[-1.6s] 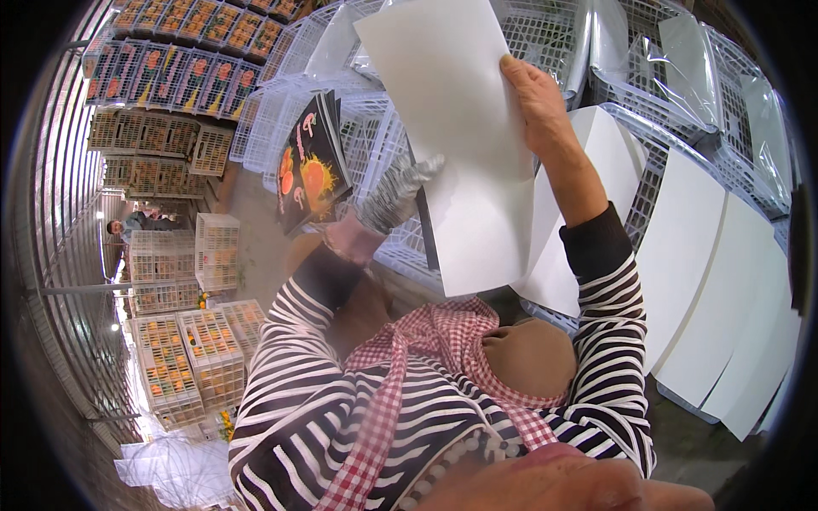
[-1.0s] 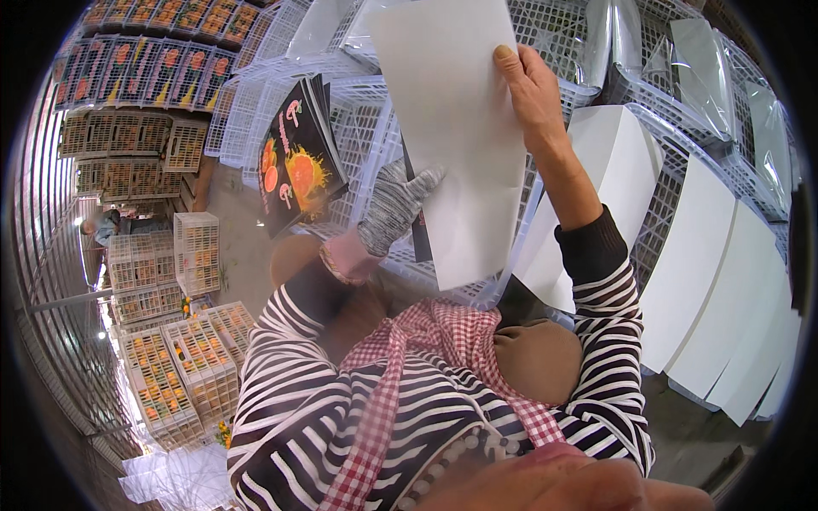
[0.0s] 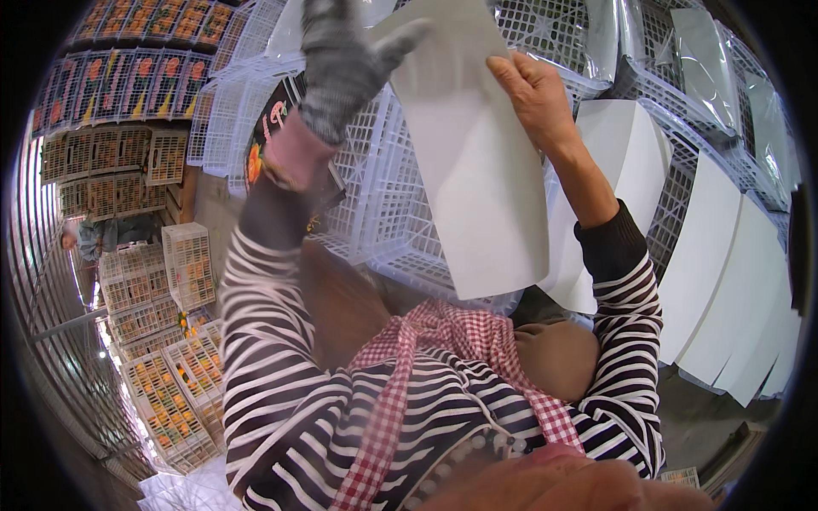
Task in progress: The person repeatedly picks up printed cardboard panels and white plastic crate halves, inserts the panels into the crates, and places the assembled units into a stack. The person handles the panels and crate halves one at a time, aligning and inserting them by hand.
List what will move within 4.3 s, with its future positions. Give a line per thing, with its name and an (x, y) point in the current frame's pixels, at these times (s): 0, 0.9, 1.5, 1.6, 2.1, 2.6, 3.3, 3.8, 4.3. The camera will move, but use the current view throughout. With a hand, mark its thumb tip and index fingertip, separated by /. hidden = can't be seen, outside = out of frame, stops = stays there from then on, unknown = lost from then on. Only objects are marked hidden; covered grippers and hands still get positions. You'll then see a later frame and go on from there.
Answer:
folded white-backed cardboard panel: (473, 153) (373, 90) (466, 141) (475, 154) (549, 201) (569, 210) (556, 209) (550, 219) (570, 213)
stack of black mandarin-printed panels: (266, 138) (266, 138) (266, 138) (266, 138) (266, 138) (266, 138) (266, 138) (266, 138) (252, 191)
left hand: (411, 21)/(409, 13) (303, 5)/(309, 11) (363, 202)/(349, 163) (381, 239)/(368, 187) (492, 228)/(486, 167) (565, 206)/(538, 147) (560, 183)/(534, 128) (573, 170)/(554, 148) (287, 134)/(265, 127)
right hand: (491, 55)/(495, 76) (564, 212)/(556, 230) (531, 135)/(506, 140) (521, 140)/(505, 148) (601, 232)/(615, 218) (580, 240)/(607, 210) (547, 204)/(570, 196) (554, 218)/(582, 198) (579, 214)/(591, 191)

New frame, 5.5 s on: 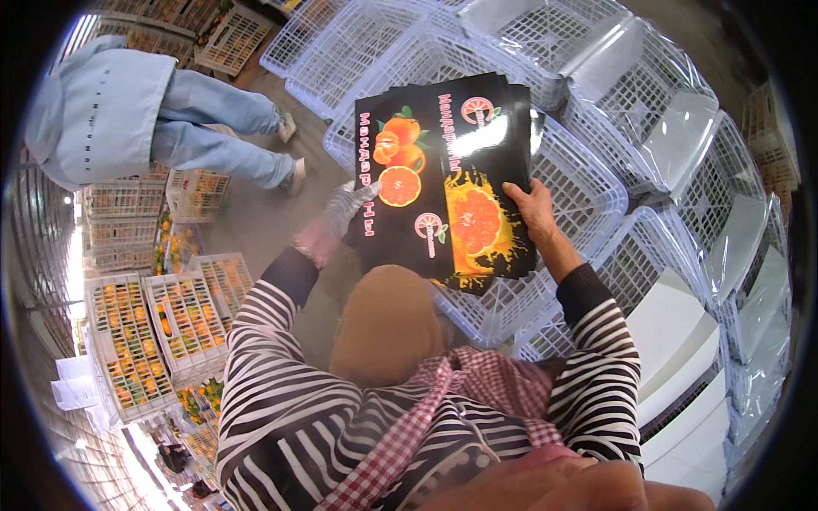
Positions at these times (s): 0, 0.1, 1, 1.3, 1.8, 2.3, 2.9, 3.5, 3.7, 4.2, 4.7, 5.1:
stack of black mandarin-printed panels: (442, 181) (440, 176) (330, 40) (319, 11) (354, 12) (341, 8) (334, 9) (322, 30) stops
thin bunch of mandarin-printed panels with white backs: hidden hidden hidden hidden hidden hidden hidden (373, 17) (375, 15) (364, 31) (367, 15) (374, 19)
left hand: (378, 185)/(378, 187) (376, 181)/(374, 178) (305, 49)/(308, 48) (274, 63)/(277, 67) (352, 12)/(351, 15) (348, 9)/(339, 5) (348, 11)/(342, 8) (349, 10)/(339, 5) (351, 11)/(340, 5) (328, 35)/(330, 38) (329, 15)/(328, 10) (341, 21)/(337, 18)
right hand: (504, 186)/(508, 183) (500, 185)/(507, 182) (393, 37)/(404, 42) outside (418, 16)/(445, 14) (418, 12)/(433, 15) (410, 19)/(429, 15) (388, 14)/(405, 5) (384, 2)/(391, 2) (386, 45)/(391, 44) (397, 17)/(415, 17) (395, 19)/(409, 20)

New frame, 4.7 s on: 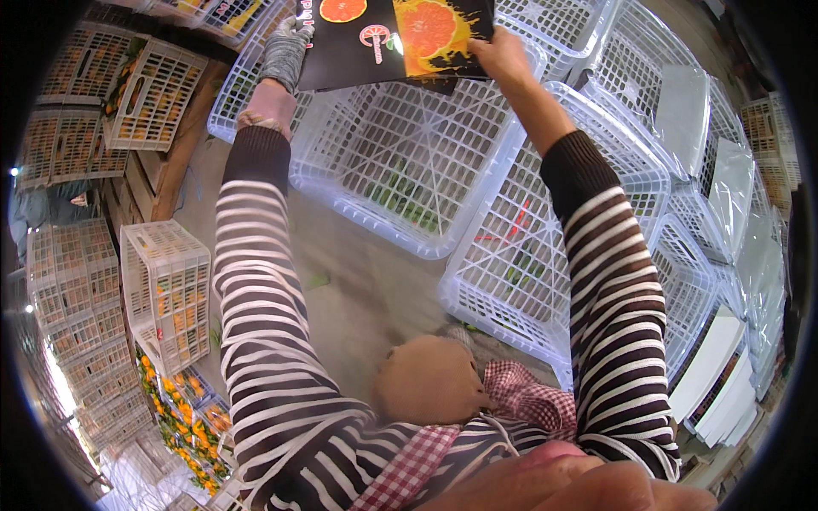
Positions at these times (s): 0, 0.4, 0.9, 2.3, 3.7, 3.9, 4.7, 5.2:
thin bunch of mandarin-printed panels with white backs: (394, 28) (394, 34) (396, 34) (391, 42) (433, 268) (358, 263) (285, 299) (282, 284)
left hand: (314, 31)/(305, 21) (328, 39)/(315, 34) (328, 40)/(318, 32) (313, 39)/(316, 39) (334, 279)/(342, 252) (262, 301)/(247, 274) (250, 337)/(243, 337) (313, 300)/(308, 283)
right hand: (466, 40)/(484, 39) (452, 39)/(464, 40) (452, 34)/(465, 36) (465, 39)/(459, 29) (529, 284)/(522, 256) (495, 277)/(481, 239) (353, 290)/(349, 278) (300, 313)/(303, 305)

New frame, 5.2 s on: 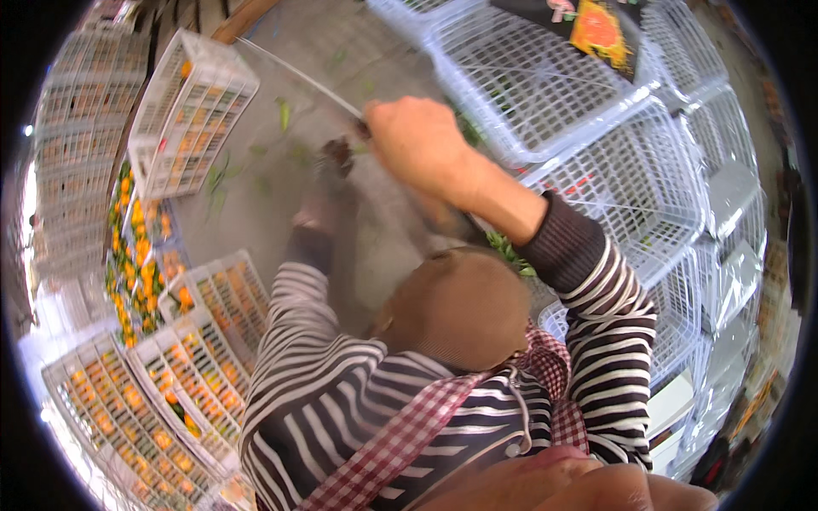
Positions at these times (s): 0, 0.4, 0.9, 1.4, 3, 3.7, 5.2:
thin bunch of mandarin-printed panels with white backs: (351, 121) (380, 122) (451, 100) (458, 92) (460, 86) (512, 87) (377, 160)
left hand: (356, 163)/(360, 144) (363, 150)/(373, 131) (333, 115)/(351, 105) (379, 105)/(384, 102) (381, 91)/(386, 85) (369, 84)/(359, 62) (310, 137)/(302, 120)
right hand: (384, 137)/(389, 134) (408, 138)/(414, 136) (498, 79)/(488, 76) (610, 42)/(635, 51) (540, 99)/(558, 90) (614, 155)/(615, 135) (410, 206)/(411, 193)

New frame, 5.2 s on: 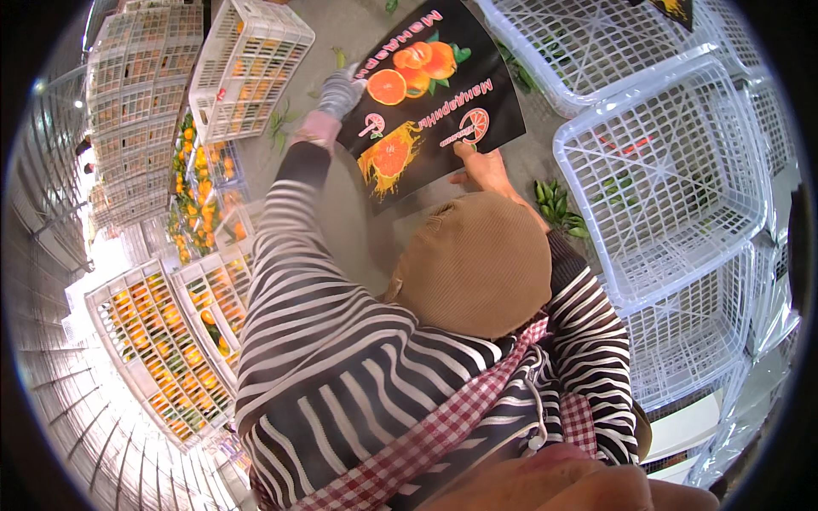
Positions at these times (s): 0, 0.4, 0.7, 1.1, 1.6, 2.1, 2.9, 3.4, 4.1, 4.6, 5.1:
thin bunch of mandarin-printed panels with white backs: (428, 102) (442, 142) (440, 144) (436, 151) (433, 144) (418, 136) (438, 157) (441, 160) (445, 165) (439, 159) (437, 155)
left hand: (364, 81)/(356, 65) (423, 158)/(421, 120) (433, 215)/(434, 180) (440, 211)/(442, 186) (429, 207)/(434, 187) (389, 157)/(398, 151) (421, 229)/(434, 208) (441, 233)/(440, 207) (379, 179)/(374, 182) (384, 169)/(365, 155) (427, 118)/(416, 96)
right hand: (456, 145)/(460, 134) (473, 176)/(477, 170) (471, 181)/(474, 182) (519, 163)/(513, 167) (520, 158)/(525, 130) (474, 113)/(492, 113) (525, 198)/(509, 158) (482, 199)/(484, 166) (518, 162)/(526, 139) (514, 166)/(535, 153) (505, 206)/(493, 180)

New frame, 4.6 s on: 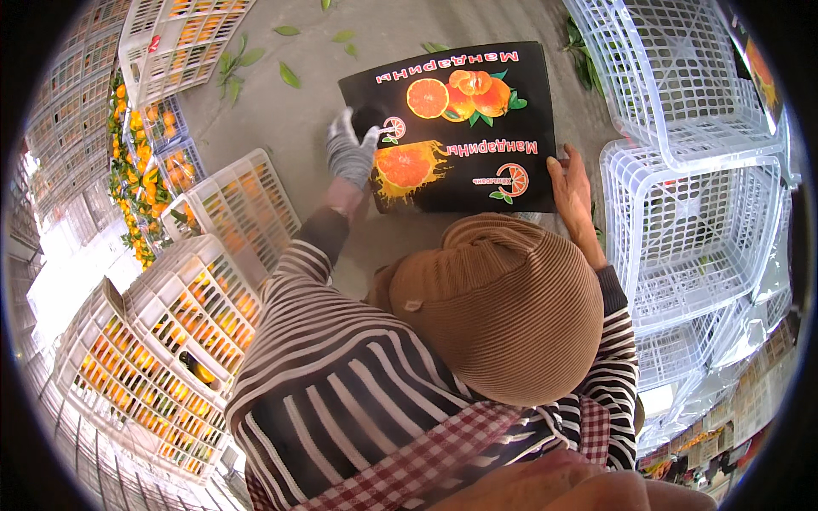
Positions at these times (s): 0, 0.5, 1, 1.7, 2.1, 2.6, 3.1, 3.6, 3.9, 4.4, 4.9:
thin bunch of mandarin-printed panels with white backs: (454, 130) (454, 127) (453, 127) (448, 117) (448, 119) (442, 105) (430, 98) (442, 99) stops
left hand: (374, 130)/(350, 111) (440, 74)/(428, 43) (440, 73)/(431, 43) (457, 123)/(481, 115) (461, 120)/(485, 104) (469, 112)/(483, 97) (408, 76)/(412, 69) (402, 94)/(386, 73) (401, 91)/(384, 71) (413, 89)/(409, 72) (433, 100)/(422, 66)
right hand: (547, 162)/(567, 147) (530, 205)/(522, 174) (534, 201)/(526, 177) (525, 127)/(522, 115) (536, 145)/(534, 133) (520, 77)/(516, 60) (510, 75)/(509, 60) (513, 68)/(514, 57) (515, 65)/(513, 56) (511, 64)/(515, 55) (510, 62)/(517, 49)

